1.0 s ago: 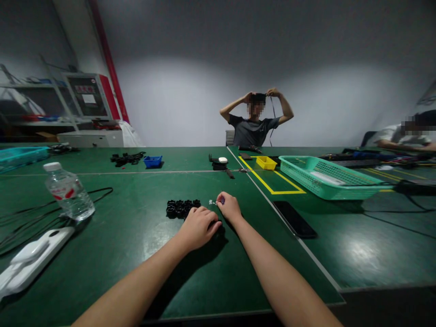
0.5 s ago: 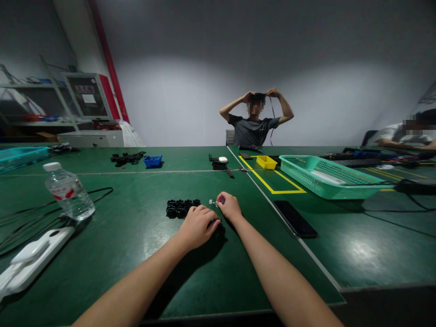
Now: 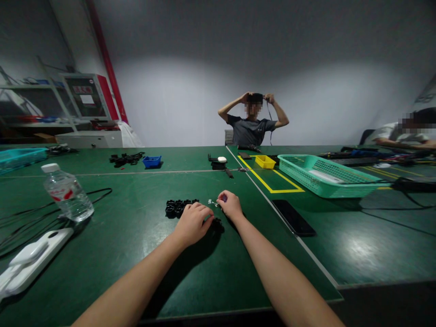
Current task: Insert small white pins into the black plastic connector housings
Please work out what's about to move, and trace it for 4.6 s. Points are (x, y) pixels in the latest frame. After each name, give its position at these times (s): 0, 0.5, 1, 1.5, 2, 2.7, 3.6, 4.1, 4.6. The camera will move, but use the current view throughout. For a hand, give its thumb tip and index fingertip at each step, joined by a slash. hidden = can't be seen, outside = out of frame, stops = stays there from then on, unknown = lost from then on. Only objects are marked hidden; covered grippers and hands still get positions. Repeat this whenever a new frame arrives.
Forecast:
small purple-handled screwdriver: (224, 198) (220, 200) (220, 201) (219, 201) (218, 201) (216, 195) stops
left hand: (213, 218)/(213, 218) (207, 209)/(208, 205) (208, 210)/(209, 207) (206, 207)/(207, 210) (205, 206)/(206, 209) (198, 200)/(199, 202) (201, 203)/(202, 203) (198, 199)/(199, 198) (195, 197)/(197, 195)
right hand: (219, 200)/(219, 200) (206, 202)/(210, 200) (204, 208)/(211, 205) (204, 207)/(211, 205) (204, 203)/(210, 203) (218, 187)/(220, 195) (217, 189)/(218, 198) (211, 193)/(216, 198) (205, 202)/(211, 200)

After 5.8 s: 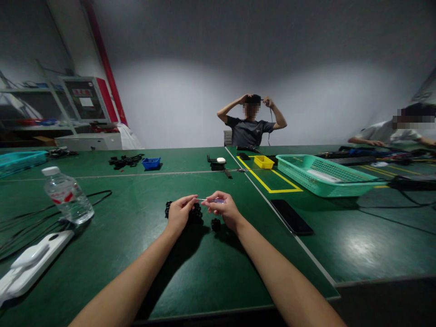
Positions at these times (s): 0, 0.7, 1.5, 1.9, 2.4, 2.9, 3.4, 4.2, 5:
small purple-handled screwdriver: (215, 200) (214, 200) (214, 199) (214, 200) (214, 200) (218, 194) (227, 193) stops
black plastic connector housing: (216, 224) (216, 224) (216, 224) (216, 224) (216, 224) (216, 224) (216, 224) (214, 224) (205, 213)
left hand: (197, 199)/(198, 196) (196, 199)/(197, 195) (196, 198)/(197, 196) (196, 198)/(197, 196) (197, 199)/(197, 195) (199, 199)/(200, 197) (203, 205)/(207, 204) (217, 233)/(219, 220) (208, 217)/(210, 208)
right hand: (205, 204)/(209, 201) (205, 200)/(210, 200) (207, 199)/(211, 201) (204, 203)/(210, 202) (204, 204)/(209, 202) (213, 190)/(211, 194) (227, 182)/(224, 193) (226, 182)/(226, 196) (222, 184)/(221, 196)

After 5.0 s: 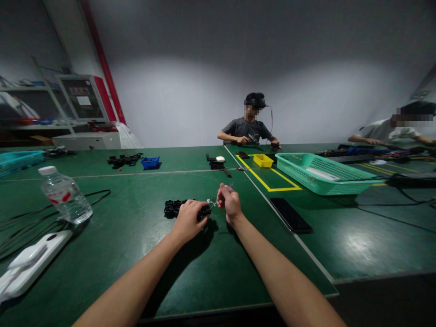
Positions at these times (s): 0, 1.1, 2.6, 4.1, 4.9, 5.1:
small purple-handled screwdriver: (225, 190) (218, 196) (216, 200) stops
right hand: (221, 183)/(220, 195) (208, 194)/(210, 203) (206, 200)/(206, 207) stops

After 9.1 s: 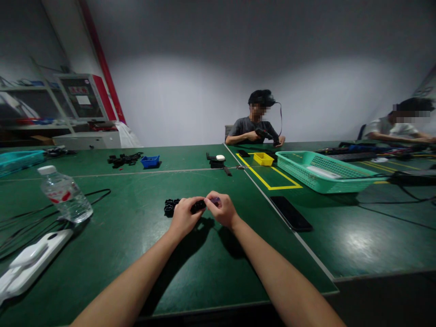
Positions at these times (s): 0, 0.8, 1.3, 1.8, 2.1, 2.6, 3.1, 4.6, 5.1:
small purple-handled screwdriver: (215, 200) (229, 188) (229, 188) (227, 190) stops
black plastic connector housing: (198, 206) (196, 204) (202, 210) (203, 213) stops
left hand: (202, 208)/(204, 201) (201, 206)/(201, 198) (206, 215)/(207, 205) (207, 218)/(208, 209) (207, 218)/(208, 210) (207, 219)/(204, 214) (207, 218)/(202, 215) stops
right hand: (206, 200)/(207, 207) (227, 182)/(228, 188) (225, 183)/(226, 189) (222, 184)/(224, 190) (222, 184)/(223, 190) stops

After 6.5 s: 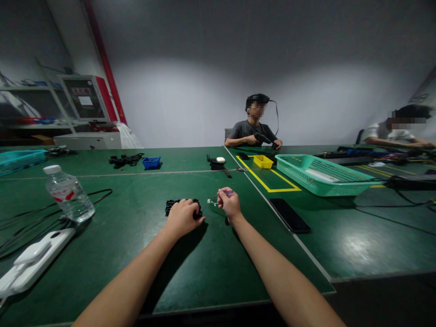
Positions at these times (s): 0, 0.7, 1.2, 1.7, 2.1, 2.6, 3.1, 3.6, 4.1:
small purple-handled screwdriver: (225, 193) (226, 194) (227, 194) (227, 194) (225, 195) (223, 197) (219, 199) (212, 204) (214, 207)
black plastic connector housing: (170, 204) (170, 204) (170, 204) (173, 205) (173, 205) (186, 194) (210, 213) (216, 225) (217, 228)
left hand: (204, 219)/(197, 216) (181, 197)/(179, 198) (170, 194)/(170, 201) (174, 197)/(172, 205) (174, 198)/(171, 206) (186, 199)/(187, 196) (210, 218)/(212, 217) (217, 232)/(216, 231) (217, 233)/(217, 232)
right hand: (217, 189)/(219, 195) (218, 189)/(219, 195) (218, 189)/(220, 194) (219, 190)/(220, 195) (218, 192)/(219, 196) (216, 194)/(215, 196) (214, 197)/(211, 197) (209, 204)/(205, 202) (211, 208)/(206, 206)

